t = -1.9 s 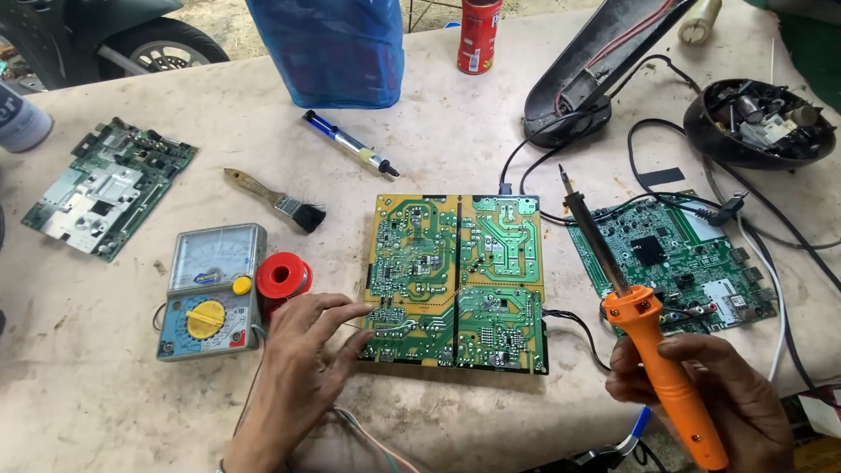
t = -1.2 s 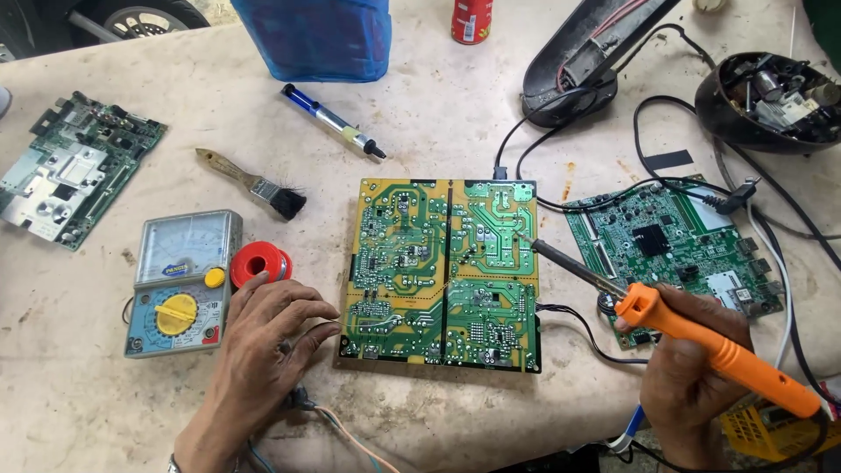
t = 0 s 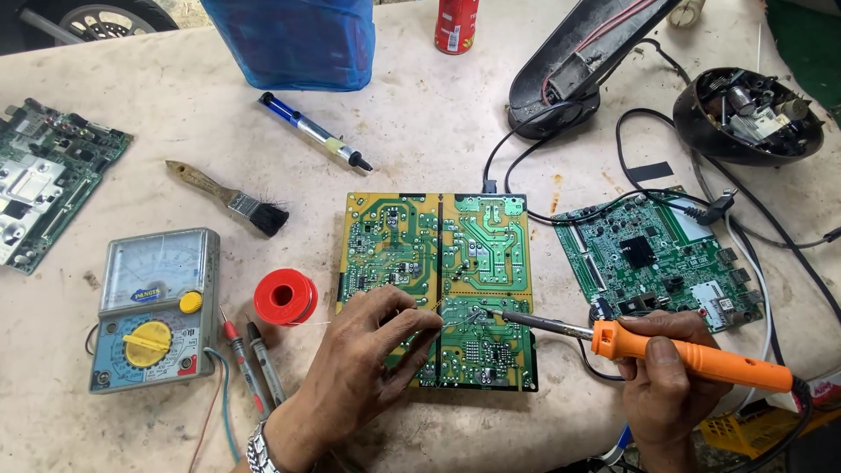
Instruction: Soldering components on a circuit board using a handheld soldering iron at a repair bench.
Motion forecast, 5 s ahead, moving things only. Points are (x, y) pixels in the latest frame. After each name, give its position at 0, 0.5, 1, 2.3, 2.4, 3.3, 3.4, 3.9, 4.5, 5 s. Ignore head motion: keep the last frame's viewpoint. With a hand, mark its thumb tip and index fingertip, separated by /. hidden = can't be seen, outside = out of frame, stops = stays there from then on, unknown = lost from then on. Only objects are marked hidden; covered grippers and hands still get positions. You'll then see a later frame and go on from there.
thin solder wire: (443, 326) (444, 323) (441, 322) (442, 318) (442, 317) (451, 318) (451, 318) (455, 317) stops
left hand: (434, 332)/(436, 324) (435, 329)/(437, 321) (434, 327)/(435, 320) (434, 324)/(437, 314) (433, 323)/(436, 313) (442, 324)/(447, 316) stops
right hand: (656, 345)/(634, 326) (652, 341)/(631, 325) (645, 339)/(624, 322) (643, 342)/(625, 326) (650, 344)/(626, 329) (646, 339)/(626, 325) (647, 340)/(628, 327) (648, 341)/(625, 326) (668, 344)/(654, 337) (659, 343)/(637, 331)

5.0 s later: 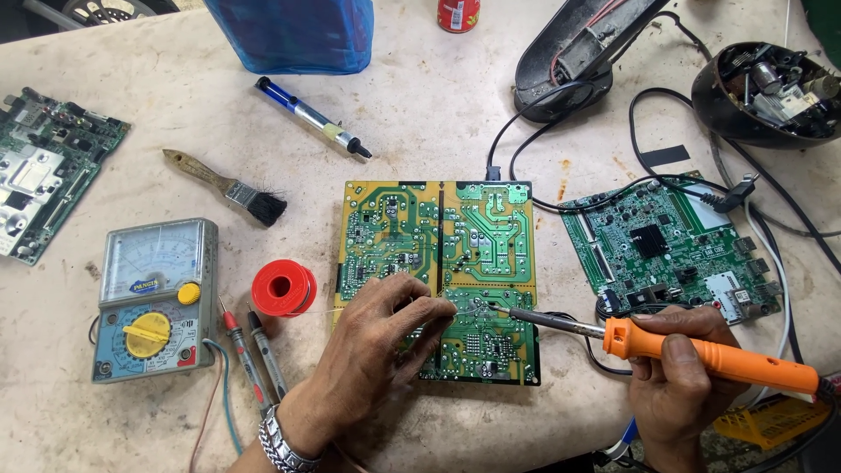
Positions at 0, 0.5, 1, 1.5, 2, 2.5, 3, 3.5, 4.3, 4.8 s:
orange soldering iron: (650, 346) (641, 342) (640, 344) (643, 345) (641, 346) (638, 345) (639, 344) (695, 329) (656, 323) (644, 323)
thin solder wire: (456, 313) (458, 315) (459, 314) (458, 311) (460, 312) (460, 311) (463, 310) (448, 294) (461, 293) (463, 293)
left hand: (447, 318)/(450, 313) (447, 320)/(452, 313) (450, 320)/(451, 314) (450, 316)/(453, 311) (452, 318)/(453, 312) (450, 318)/(454, 311) (454, 319)/(457, 311) (433, 309)/(443, 292) (452, 311)/(459, 291) (454, 309)/(457, 295)
right hand: (669, 340)/(646, 327) (658, 339)/(635, 324) (656, 340)/(634, 326) (661, 344)/(641, 328) (658, 344)/(639, 328) (655, 344)/(637, 331) (658, 340)/(634, 326) (732, 333)/(701, 320) (674, 318)/(649, 310) (666, 317)/(642, 309)

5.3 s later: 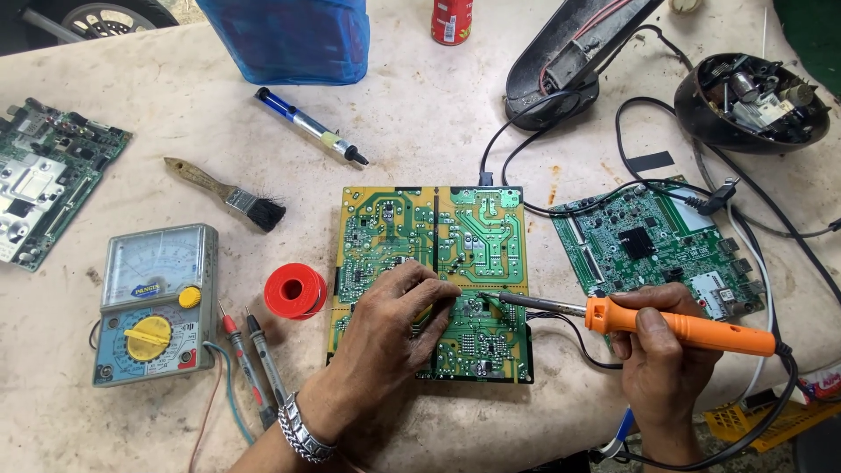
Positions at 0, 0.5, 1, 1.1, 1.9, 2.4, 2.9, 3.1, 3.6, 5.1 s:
orange soldering iron: (627, 319) (627, 322) (624, 322) (625, 322) (670, 337) (653, 329) (651, 331) (651, 332) (653, 333) (658, 330)
thin solder wire: (460, 293) (465, 294) (466, 294) (466, 294) (493, 295) (484, 297) (487, 298) (487, 298) (487, 298) (490, 286)
left hand: (451, 307)/(455, 293) (457, 306)/(462, 294) (459, 304)/(462, 295) (459, 305)/(464, 292) (476, 307)/(488, 298) (471, 301)/(476, 299) (467, 305)/(478, 301) (471, 302)/(478, 303) (474, 303)/(478, 305) (474, 295)/(486, 286)
right hand: (645, 313)/(624, 307) (645, 315)/(623, 308) (643, 315)/(623, 309) (644, 314)/(627, 308) (694, 336)/(668, 325) (673, 326)/(650, 320) (671, 327)/(650, 321) (671, 326)/(649, 320) (676, 329)/(652, 320) (680, 328)/(656, 317)

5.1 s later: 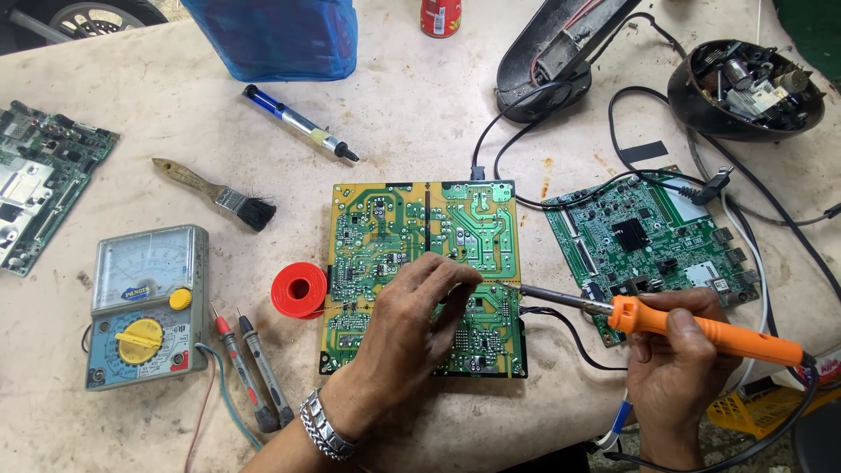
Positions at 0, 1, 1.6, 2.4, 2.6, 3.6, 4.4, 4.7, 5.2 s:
orange soldering iron: (652, 321) (645, 328) (644, 327) (685, 338) (708, 377) (643, 344) (629, 341) stops
thin solder wire: (481, 280) (479, 303) (476, 299) (457, 312) (432, 341) (452, 362) (457, 360) stops
left hand: (465, 290)/(477, 281) (467, 310)/(473, 313) (458, 313)/(471, 308) (446, 319)/(452, 314) (426, 348)/(427, 342) (449, 370)/(445, 359) (456, 366)/(449, 359) stops
right hand: (673, 319)/(649, 308) (664, 324)/(645, 319) (664, 320)/(643, 317) (714, 341)/(687, 327) (737, 381)/(710, 354) (663, 337)/(639, 335) (647, 332)/(626, 334) stops

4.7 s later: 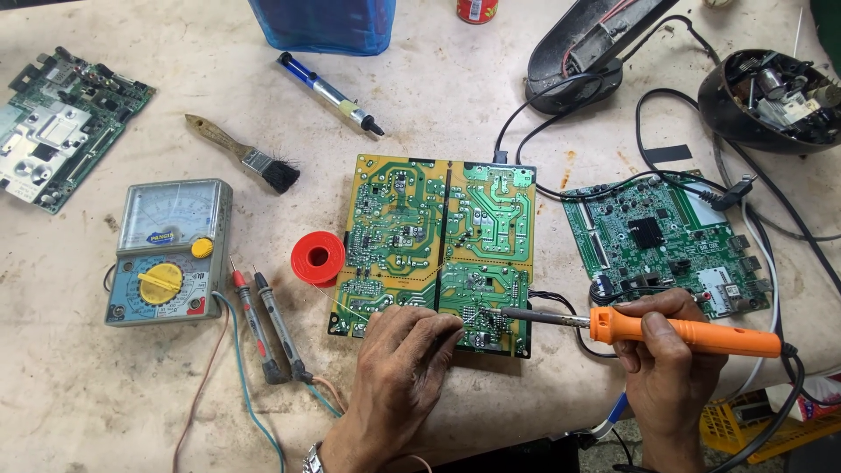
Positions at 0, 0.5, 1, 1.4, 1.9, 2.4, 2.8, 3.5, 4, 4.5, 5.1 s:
orange soldering iron: (632, 327) (633, 330) (632, 332) (636, 331) (633, 333) (666, 338) (670, 340) (655, 343) (654, 341) (657, 345) (665, 344)
thin solder wire: (463, 325) (465, 323) (468, 322) (467, 319) (467, 319) (459, 307) (487, 328) (484, 318) (486, 314) (486, 315) (477, 301)
left hand: (461, 333)/(457, 323) (462, 331)/(458, 322) (466, 331)/(462, 321) (466, 328)/(460, 317) (467, 327)/(461, 316) (455, 322)/(454, 304) (474, 338)/(481, 324) (476, 331)/(478, 314) (478, 328)/(479, 313) (479, 328)/(480, 313) (466, 311)/(468, 294)
right hand: (650, 320)/(625, 320) (651, 320)/(629, 320) (650, 323)/(629, 320) (656, 324)/(634, 318) (654, 328)/(633, 322) (701, 341)/(677, 327) (700, 335)/(679, 328) (678, 335)/(657, 329) (674, 336)/(663, 333) (679, 337)/(666, 335) (693, 339)/(672, 333)

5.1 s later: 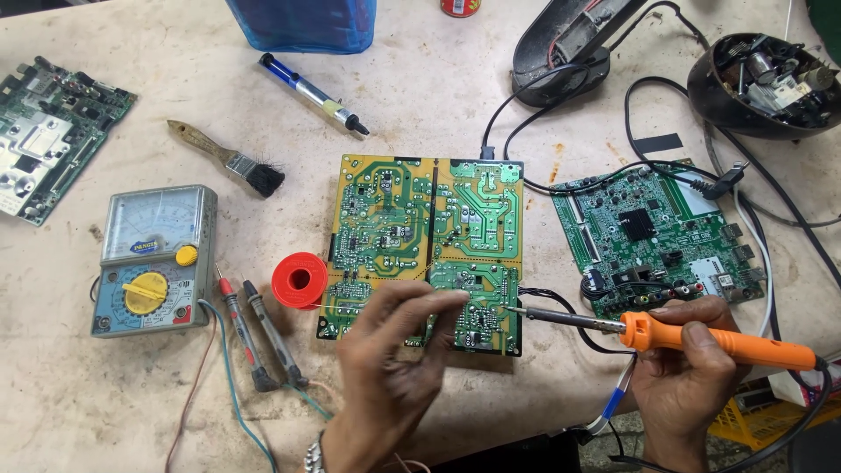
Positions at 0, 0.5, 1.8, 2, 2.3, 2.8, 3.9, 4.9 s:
orange soldering iron: (661, 335) (661, 334) (649, 337) (649, 337) (650, 338) (672, 341) (636, 333) (624, 327)
thin solder wire: (467, 298) (271, 279) (473, 313) (475, 312) (477, 311) (460, 300) (429, 333) (439, 330)
left hand: (456, 309)/(457, 292) (336, 279)/(354, 263) (463, 323)/(467, 313) (465, 324)/(469, 312) (467, 324)/(470, 308) (452, 317)/(454, 295) (425, 345)/(422, 329) (433, 344)/(432, 328)
right hand: (689, 329)/(668, 323) (688, 330)/(673, 326) (672, 328)/(648, 321) (670, 330)/(647, 321) (675, 333)/(654, 325) (704, 335)/(676, 325) (662, 328)/(635, 320) (646, 322)/(623, 314)

